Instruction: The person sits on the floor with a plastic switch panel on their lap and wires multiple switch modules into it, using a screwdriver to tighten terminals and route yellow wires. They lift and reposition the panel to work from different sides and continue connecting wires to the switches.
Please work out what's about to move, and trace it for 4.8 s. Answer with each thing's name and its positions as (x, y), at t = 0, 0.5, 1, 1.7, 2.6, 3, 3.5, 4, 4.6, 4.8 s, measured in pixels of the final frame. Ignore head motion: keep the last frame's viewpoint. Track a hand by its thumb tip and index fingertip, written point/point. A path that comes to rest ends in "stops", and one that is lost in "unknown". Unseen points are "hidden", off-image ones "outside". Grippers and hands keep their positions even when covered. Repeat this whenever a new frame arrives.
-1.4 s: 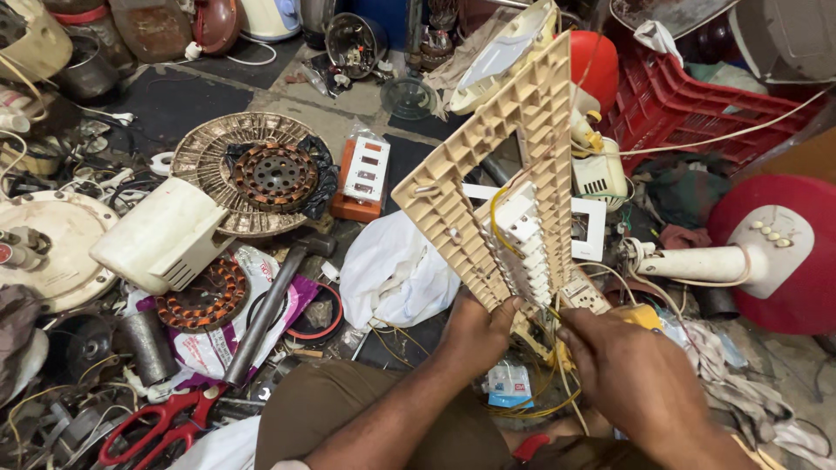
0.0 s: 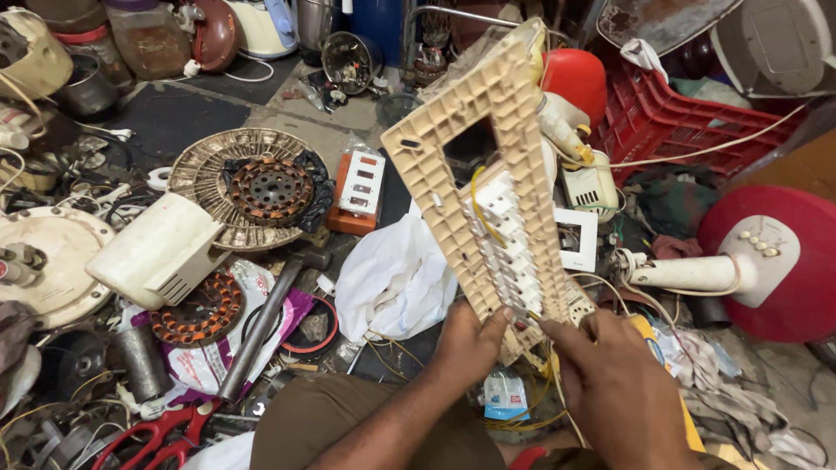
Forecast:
beige switch panel: (499, 209) (514, 219) (498, 213) (483, 216) (515, 222) (515, 222) (521, 225) (523, 229) (541, 234) (540, 236)
yellow screwdriver: (539, 322) (573, 346) (570, 342) (577, 352) (545, 332) (577, 374) (562, 353) (583, 380) (560, 344) (558, 343)
short yellow wire: (475, 198) (496, 216) (477, 205) (452, 192) (502, 218) (502, 221) (510, 222) (509, 228) (532, 237) (530, 238)
left hand: (509, 310)/(514, 299) (511, 312)/(518, 305) (508, 311)/(514, 302) (504, 308)/(504, 289) (502, 313)/(502, 302) (504, 315)/(507, 299) (507, 317)/(509, 304) (512, 321)/(514, 305) (517, 324)/(517, 307) (515, 327)/(518, 312)
right hand: (557, 357)/(547, 317) (574, 361)/(567, 331) (571, 361)/(565, 329) (558, 355)/(559, 322) (551, 341)/(551, 336) (557, 341)/(552, 344) (550, 350)/(559, 332) (566, 355)/(550, 372) (573, 359)/(553, 370) (584, 354)/(551, 364)

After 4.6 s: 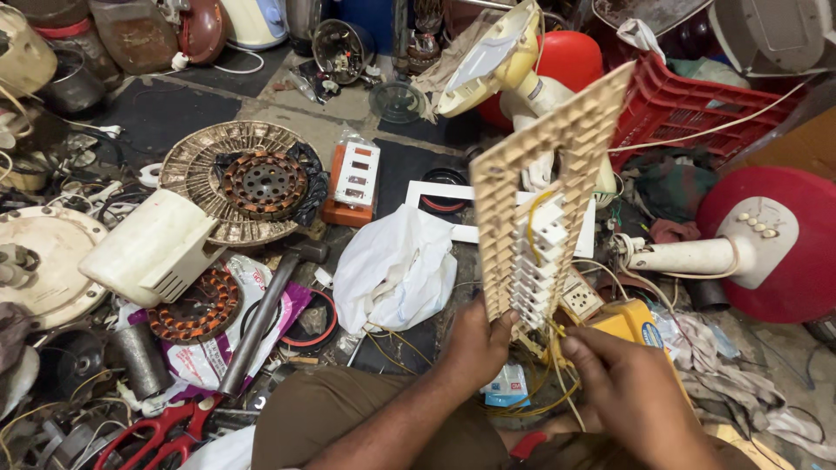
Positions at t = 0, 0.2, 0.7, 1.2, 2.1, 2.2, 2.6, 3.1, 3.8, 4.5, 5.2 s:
beige switch panel: (538, 222) (537, 223) (543, 228) (509, 227) (527, 219) (534, 222) (544, 226) (545, 223) (551, 234) (555, 235) (566, 236)
yellow screwdriver: (559, 332) (557, 330) (560, 333) (571, 334) (554, 312) (558, 321) (577, 339) (571, 334) (561, 321) (562, 327) (600, 377)
short yellow wire: (529, 225) (528, 226) (536, 232) (497, 204) (519, 209) (526, 211) (538, 217) (540, 217) (546, 224) (553, 230) (565, 233)
left hand: (515, 313)/(516, 296) (514, 316)/(516, 300) (515, 315)/(514, 306) (512, 314)/(510, 301) (510, 314)/(506, 293) (511, 313)/(505, 295) (512, 317)/(509, 295) (511, 314)/(511, 288) (509, 314)/(507, 282) (511, 314)/(513, 278) (507, 316)/(510, 265)
right hand: (572, 346)/(552, 357) (583, 341)/(551, 351) (572, 346)/(577, 334) (581, 359)/(574, 334) (570, 337)/(569, 316) (566, 334)/(568, 329) (564, 337)/(584, 325) (563, 337)/(573, 327) (571, 335)/(583, 328) (586, 326)/(581, 318) (585, 335)/(573, 359)

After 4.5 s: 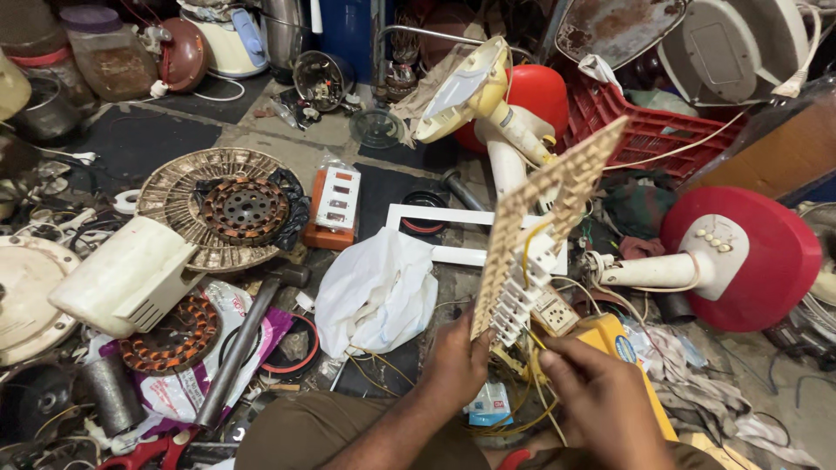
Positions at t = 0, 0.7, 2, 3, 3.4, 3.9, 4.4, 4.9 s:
beige switch panel: (529, 255) (539, 256) (491, 289) (514, 266) (514, 262) (503, 253) (499, 252) (492, 252)
yellow screwdriver: (538, 343) (577, 391) (527, 341) (543, 360) (537, 347) (526, 334) (519, 333) (514, 329)
short yellow wire: (526, 251) (538, 253) (484, 259) (508, 264) (508, 260) (497, 256) (493, 253) (484, 250)
left hand: (491, 332)/(491, 297) (487, 335)/(488, 284) (489, 319)/(495, 308) (492, 326)/(489, 293) (493, 322)/(492, 291) (480, 309)/(476, 273) stops
right hand: (560, 341)/(555, 334) (560, 351)/(551, 374) (542, 371)/(535, 339) (538, 375)/(542, 351) (552, 363)/(552, 346) (541, 350)/(542, 340) (530, 363)/(538, 335) (529, 355)/(531, 342)

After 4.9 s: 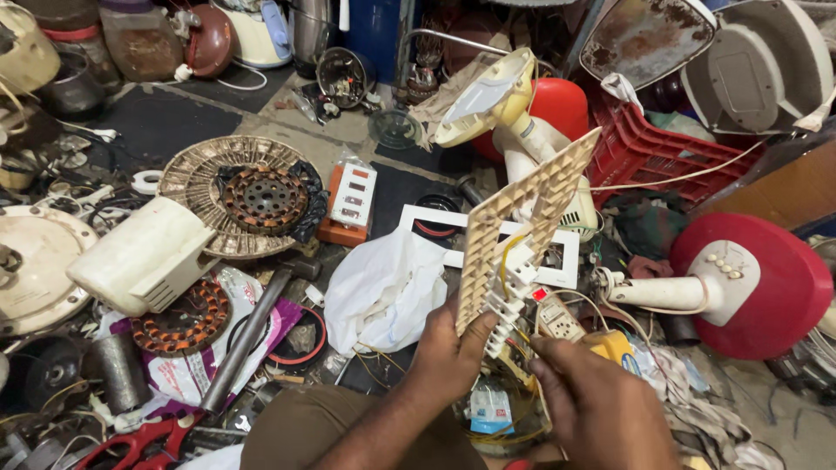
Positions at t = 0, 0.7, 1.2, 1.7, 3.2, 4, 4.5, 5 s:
beige switch panel: (512, 261) (493, 305) (497, 302) (504, 323) (513, 351) (458, 392) (455, 369) (441, 379)
yellow screwdriver: (525, 339) (578, 330) (565, 303) (591, 378) (600, 402) (540, 426) hidden hidden
short yellow wire: (504, 258) (467, 236) (475, 238) (474, 249) (484, 268) (449, 395) (439, 401) (421, 412)
left hand: (493, 312)/(496, 285) (483, 308)/(482, 279) (488, 309)/(492, 284) (487, 312)/(496, 292) outside (428, 389)/(435, 378) (424, 407)/(425, 394) (416, 419)/(403, 416)
right hand: (539, 366)/(541, 354) (557, 328)/(557, 308) (559, 315)/(562, 290) (565, 384)/(558, 374) (583, 424)/(560, 400) (534, 448)/(514, 423) (540, 433)/(538, 401) (528, 436)/(527, 397)

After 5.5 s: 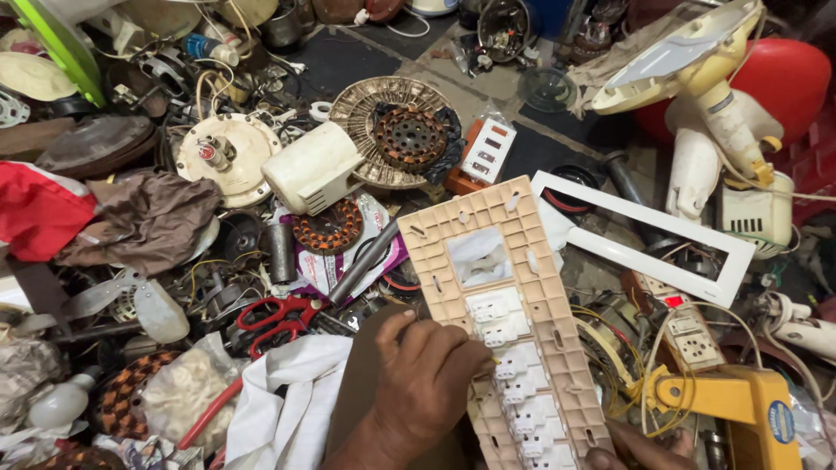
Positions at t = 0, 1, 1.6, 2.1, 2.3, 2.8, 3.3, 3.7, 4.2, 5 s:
beige switch panel: (512, 352) (476, 358) (477, 359) (473, 352) (471, 352) (463, 360) (449, 362) (446, 354) (448, 357) (467, 376)
yellow screwdriver: hidden (562, 433) (557, 390) (538, 392) (544, 387) (504, 371) (495, 371) (496, 372) (521, 384) outside
short yellow wire: (494, 363) (440, 315) (454, 339) (456, 338) (455, 338) (441, 344) (433, 346) (433, 345) (436, 346) (446, 342)
left hand: (484, 357)/(480, 352) (447, 323)/(427, 307) (451, 348)/(417, 344) (456, 348)/(422, 342) (456, 349)/(421, 343) (443, 354)/(409, 349) (436, 353)/(403, 348) (434, 354)/(401, 348) (431, 353)/(409, 339) (416, 352)/(425, 333)
right hand: (591, 446)/(600, 421) (550, 432)/(550, 409) (569, 411)/(551, 371) (570, 426)/(544, 383) (571, 422)/(551, 382) (557, 410)/(522, 371) (503, 375)/(513, 374) (524, 387)/(516, 374) (532, 410)/(536, 394) outside

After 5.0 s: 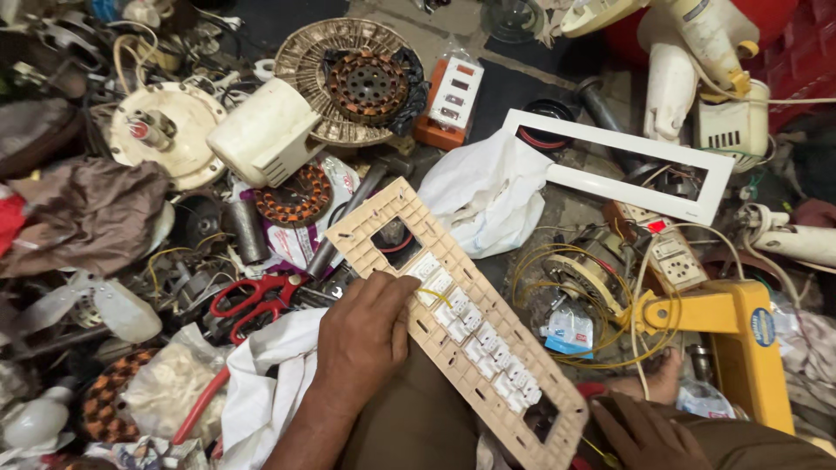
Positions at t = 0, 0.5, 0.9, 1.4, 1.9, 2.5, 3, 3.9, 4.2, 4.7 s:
beige switch panel: (460, 324) (464, 325) (470, 314) (470, 303) (472, 305) (476, 306) (478, 308) (474, 303) stops
yellow screwdriver: (601, 452) (581, 444) (596, 439) hidden hidden hidden hidden hidden hidden hidden
red-handled cutting pliers: hidden hidden hidden hidden hidden (508, 369) (438, 342) (440, 345) (441, 346) (444, 352)
left hand: (405, 308)/(411, 287) (405, 297)/(401, 284) (403, 280)/(405, 265) (405, 278)/(410, 252) (403, 279)/(407, 257) (408, 279)/(398, 283) (410, 293)/(393, 289) (409, 298)/(394, 295) stops
right hand: (605, 450)/(598, 394) (589, 442)/(588, 386) (615, 415)/(629, 405) (623, 407)/(638, 390) (621, 396)/(640, 373) (525, 369)/(502, 359) (443, 358)/(429, 348) (421, 401)/(430, 331) (427, 401)/(434, 332) (429, 409)/(436, 335)

